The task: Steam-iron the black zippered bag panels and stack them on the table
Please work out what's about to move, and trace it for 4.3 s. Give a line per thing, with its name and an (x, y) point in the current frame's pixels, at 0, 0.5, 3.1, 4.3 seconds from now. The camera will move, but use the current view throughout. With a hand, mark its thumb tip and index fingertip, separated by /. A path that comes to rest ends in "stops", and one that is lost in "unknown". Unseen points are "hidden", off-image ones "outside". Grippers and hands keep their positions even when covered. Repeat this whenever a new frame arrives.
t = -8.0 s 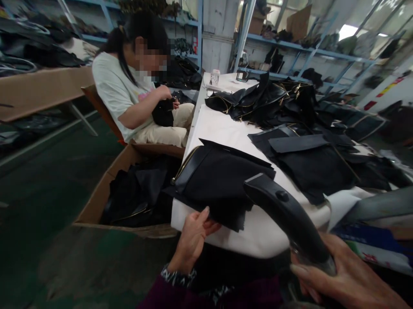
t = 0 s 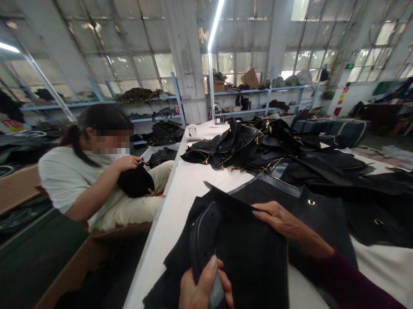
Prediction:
black handheld steam iron: (205, 251) (199, 253) outside outside
black bag panel with gold zipper: (232, 247) (243, 205) (226, 257) (228, 259)
right hand: (254, 212)/(247, 220) (274, 190)/(271, 197) outside outside

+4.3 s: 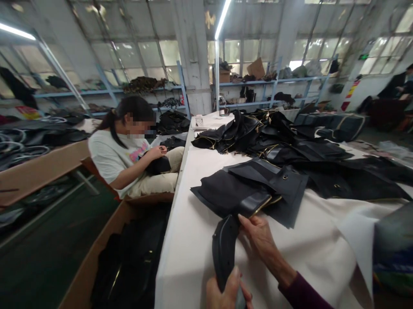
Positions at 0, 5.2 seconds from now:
black bag panel with gold zipper: (232, 193) (247, 189)
right hand: (239, 216)/(237, 221) (235, 205)/(234, 203)

